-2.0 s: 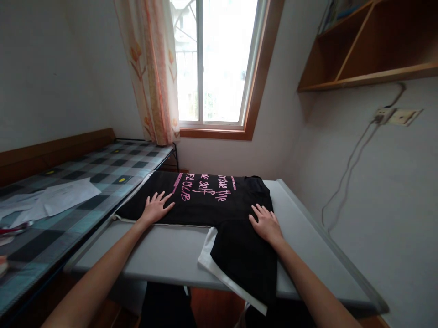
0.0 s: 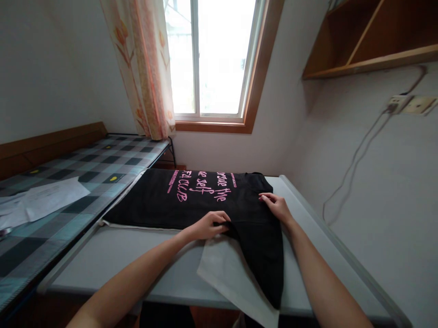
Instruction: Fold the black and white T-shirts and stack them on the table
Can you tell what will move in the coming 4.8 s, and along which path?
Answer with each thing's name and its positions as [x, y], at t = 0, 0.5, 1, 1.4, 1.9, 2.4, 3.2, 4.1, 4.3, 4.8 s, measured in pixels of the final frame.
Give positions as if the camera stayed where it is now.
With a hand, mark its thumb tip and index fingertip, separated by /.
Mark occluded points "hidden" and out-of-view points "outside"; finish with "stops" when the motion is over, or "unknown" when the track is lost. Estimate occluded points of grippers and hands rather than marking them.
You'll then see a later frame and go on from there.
black T-shirt with pink lettering: [205, 200] [200, 197] stops
left hand: [229, 227]/[231, 230] [212, 208]/[214, 196] [219, 214]/[219, 201] [214, 208]/[212, 200] [213, 207]/[210, 197] [218, 211]/[218, 210] [220, 217]/[224, 205] unknown
right hand: [262, 195]/[259, 195] [259, 199]/[255, 197] [244, 206]/[245, 194] [243, 204]/[245, 208] [247, 202]/[247, 197] [261, 200]/[259, 197] [242, 203]/[240, 196] [233, 215]/[231, 203] stops

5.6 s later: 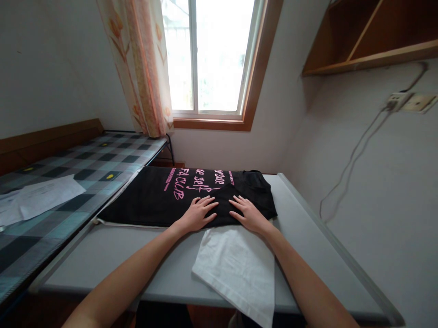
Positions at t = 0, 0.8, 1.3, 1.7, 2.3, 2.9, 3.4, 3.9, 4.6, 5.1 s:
black T-shirt with pink lettering: [196, 193] [197, 196] [198, 197] [198, 199] [197, 204] [198, 210] [196, 211] [195, 211] [197, 194] [202, 190]
white T-shirt: [237, 264] [237, 264] [238, 266] [238, 268] [238, 272] [240, 278] [202, 240] stops
left hand: [216, 215]/[220, 204] [186, 190]/[182, 182] [187, 194]/[183, 184] [187, 197]/[184, 186] unknown
right hand: [230, 213]/[228, 201] [266, 191]/[259, 190] [257, 205]/[257, 196] unknown

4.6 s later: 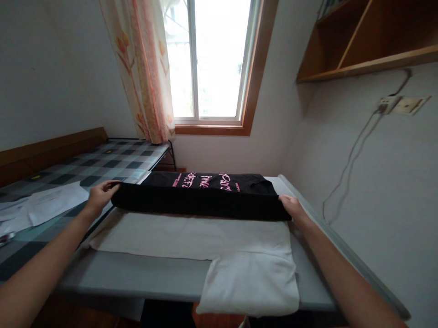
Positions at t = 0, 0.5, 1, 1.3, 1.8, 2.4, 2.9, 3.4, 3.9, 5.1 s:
white T-shirt: [212, 244] [212, 244] [212, 244] [212, 244] [212, 244] [212, 244] [212, 244] [212, 244] [212, 244] [203, 248]
left hand: [121, 184]/[120, 183] [141, 186]/[139, 181] [147, 190]/[149, 185] [148, 190]/[149, 186] [145, 189]/[149, 184] [151, 187]/[151, 184] [173, 197]/[175, 190] stops
right hand: [278, 196]/[275, 202] [270, 196]/[271, 195] [270, 197]/[270, 194] [268, 197]/[266, 195] [268, 195]/[267, 196] [266, 194]/[267, 192] [247, 199]/[246, 193] [248, 199]/[247, 193] [245, 196]/[246, 193] [233, 190]/[236, 185]

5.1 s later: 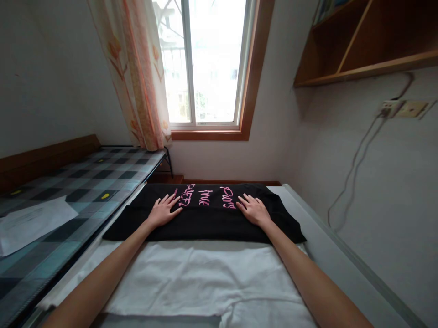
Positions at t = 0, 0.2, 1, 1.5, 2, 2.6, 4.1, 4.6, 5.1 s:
black T-shirt with pink lettering: [205, 212] [204, 215] [203, 228] [203, 229] [203, 227] [204, 228] [203, 225] [204, 234] [206, 233]
white T-shirt: [204, 275] [204, 280] [199, 302] [198, 298] stops
right hand: [236, 204]/[238, 197] [237, 207]/[239, 200] [240, 226]/[243, 215] [240, 226]/[243, 216] [242, 226]/[244, 216] [242, 227]/[243, 217] [246, 173]/[244, 170] [254, 214]/[250, 217] [259, 201]/[260, 192]

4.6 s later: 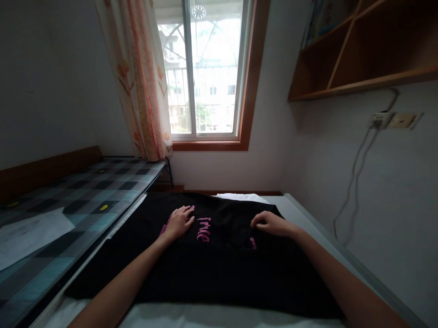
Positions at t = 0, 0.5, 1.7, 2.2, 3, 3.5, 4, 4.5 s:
black T-shirt with pink lettering: [205, 248] [207, 247] [204, 248] [205, 247] [202, 254] [201, 258] stops
left hand: [194, 217]/[194, 209] [221, 202]/[220, 196] [189, 196]/[190, 194] [159, 198]/[163, 196] [114, 240]/[122, 239] [107, 243]/[116, 238] [119, 256]/[131, 245] [133, 251]/[139, 248]
right hand: [257, 226]/[253, 229] [262, 212]/[263, 203] [267, 202]/[265, 199] [266, 203]/[265, 201] [290, 242]/[285, 240] [301, 251]/[292, 248] [300, 251]/[290, 243] [299, 250]/[292, 247]

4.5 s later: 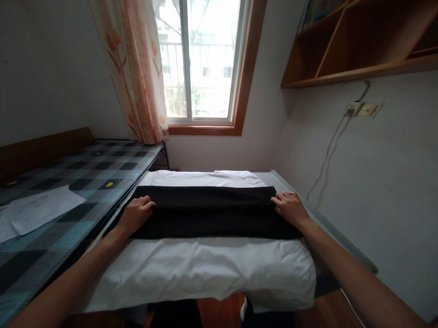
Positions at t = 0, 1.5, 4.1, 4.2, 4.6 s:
black T-shirt with pink lettering: [207, 212] [210, 214] [208, 212] [208, 213] [228, 211]
right hand: [278, 204]/[273, 203] [247, 191]/[249, 183] [245, 195]/[246, 190] stops

